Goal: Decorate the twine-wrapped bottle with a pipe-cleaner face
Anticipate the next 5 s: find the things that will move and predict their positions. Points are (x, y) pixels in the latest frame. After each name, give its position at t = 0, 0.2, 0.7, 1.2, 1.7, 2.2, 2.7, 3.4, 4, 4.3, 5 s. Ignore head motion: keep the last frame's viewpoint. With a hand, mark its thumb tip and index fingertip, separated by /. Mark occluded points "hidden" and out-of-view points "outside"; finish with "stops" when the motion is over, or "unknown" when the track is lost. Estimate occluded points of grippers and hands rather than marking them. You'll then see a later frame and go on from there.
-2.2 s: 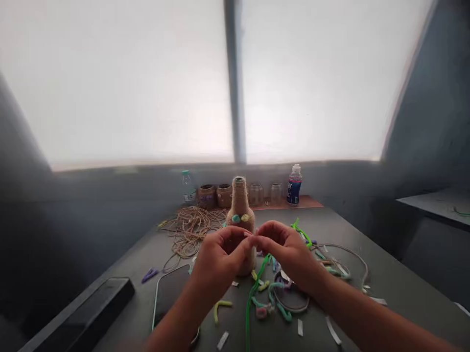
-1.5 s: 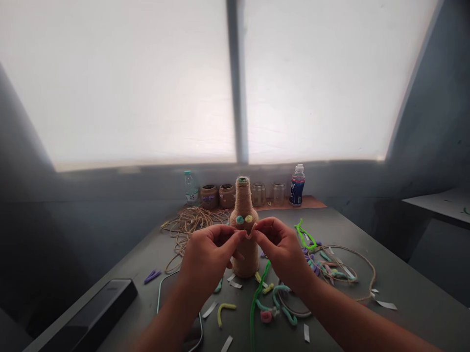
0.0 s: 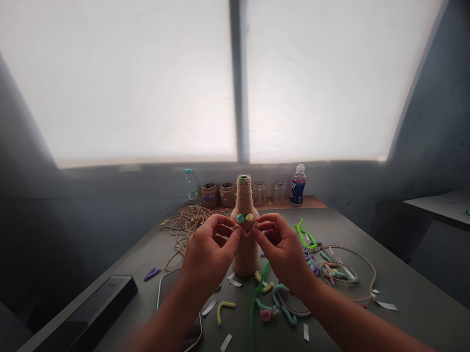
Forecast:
mint green pipe cleaner piece: hidden hidden hidden hidden hidden (280, 259) (263, 255) (254, 239) (259, 223) (256, 222) (254, 224)
left hand: (246, 227)/(237, 231) (248, 231)/(238, 234) (249, 233)/(241, 237) (247, 234)/(240, 241) (262, 302)/(249, 299) (266, 299)/(252, 304) (267, 257)/(264, 269) (258, 243)/(253, 254) (258, 235)/(249, 256) (258, 234)/(252, 249) (255, 233)/(252, 244)
right hand: (252, 230)/(256, 224) (252, 232)/(256, 226) (253, 231)/(257, 225) (253, 234)/(257, 226) (282, 261)/(276, 260) (284, 253)/(280, 256) (262, 254)/(266, 260) (260, 260)/(257, 257) (267, 229)/(267, 233) (263, 227)/(261, 231) (262, 228)/(259, 232)

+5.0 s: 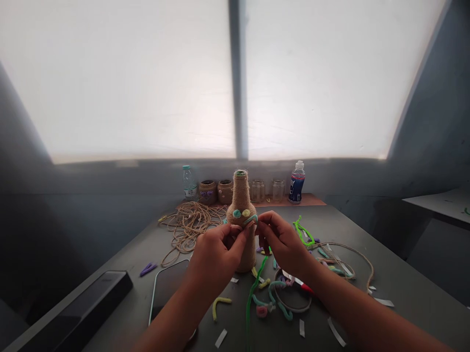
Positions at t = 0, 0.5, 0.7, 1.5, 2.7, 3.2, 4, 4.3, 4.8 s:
mint green pipe cleaner piece: hidden hidden hidden hidden hidden (267, 255) (249, 229) (244, 219) (246, 222)
left hand: (252, 229)/(249, 240) (252, 229)/(248, 241) (251, 229)/(247, 241) (252, 228)/(249, 240) (256, 289)/(246, 295) (266, 260)/(261, 274) (242, 231)/(242, 234) (235, 223)/(236, 225) (242, 227)/(241, 229)
right hand: (259, 224)/(256, 228) (261, 226)/(256, 224) (261, 227)/(255, 224) (259, 226)/(258, 226) (287, 259)/(277, 255) (274, 259)/(274, 257) (263, 242)/(252, 228) (263, 246)/(247, 227) (260, 245)/(246, 228)

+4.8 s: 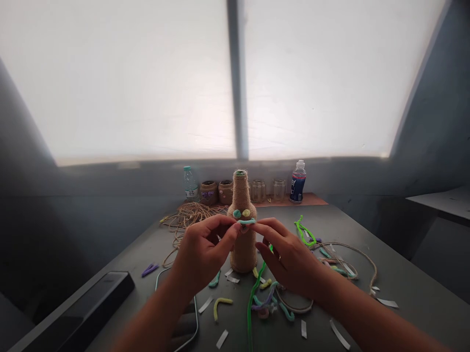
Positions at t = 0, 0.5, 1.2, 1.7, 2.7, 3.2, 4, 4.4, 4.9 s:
mint green pipe cleaner piece: (246, 222) (245, 222) (243, 223) (240, 223) (239, 225) stops
left hand: (242, 227)/(241, 229) (241, 227)/(241, 225) (239, 227)/(240, 234) (235, 224)/(234, 235) (238, 223)/(239, 227) (236, 223)/(232, 227) (234, 224)/(232, 228) (234, 224)/(231, 227) (233, 220)/(227, 231)
right hand: (260, 246)/(246, 228) (260, 248)/(247, 227) (260, 247)/(250, 235) (261, 247)/(252, 238) (257, 261)/(241, 233) (258, 260)/(241, 230) (258, 260)/(241, 240) (258, 260)/(242, 247) (258, 259)/(242, 250)

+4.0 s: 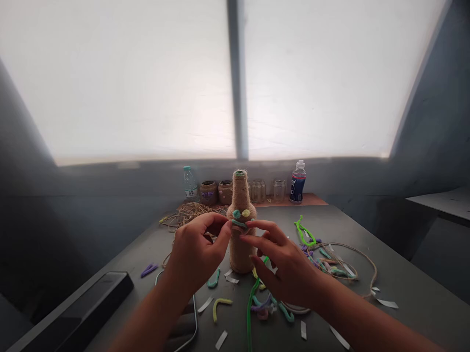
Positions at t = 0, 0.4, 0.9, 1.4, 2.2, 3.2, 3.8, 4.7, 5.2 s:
left hand: (233, 224)/(232, 229) (234, 224)/(230, 228) (232, 220)/(227, 231) (236, 222)/(231, 228) (223, 215)/(220, 240) (232, 232)/(229, 238) (238, 237)/(232, 229) (239, 229)/(228, 233) (236, 222)/(220, 245)
right hand: (258, 260)/(241, 240) (258, 260)/(242, 247) (258, 260)/(241, 250) (258, 262)/(240, 252) (272, 239)/(258, 233) (257, 256)/(242, 234) (257, 255)/(243, 234) (257, 256)/(242, 235) (266, 234)/(267, 238)

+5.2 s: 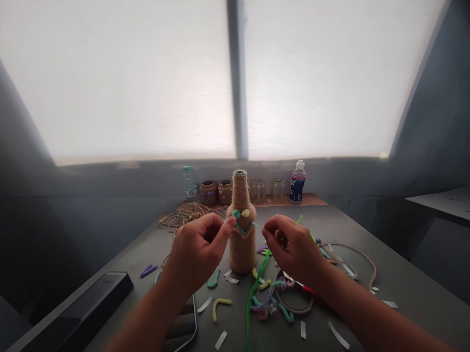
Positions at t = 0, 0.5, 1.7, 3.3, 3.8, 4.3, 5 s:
smartphone in a light case: (175, 306) (175, 306) (175, 306) (175, 306) (175, 306) (174, 316) (151, 321)
left hand: (236, 222)/(220, 245) (239, 228)/(223, 240) (215, 207)/(214, 220) unknown
right hand: (266, 234)/(267, 238) (262, 245)/(257, 239) (262, 257)/(262, 262) (258, 278)/(254, 274) (257, 278)/(257, 274) stops

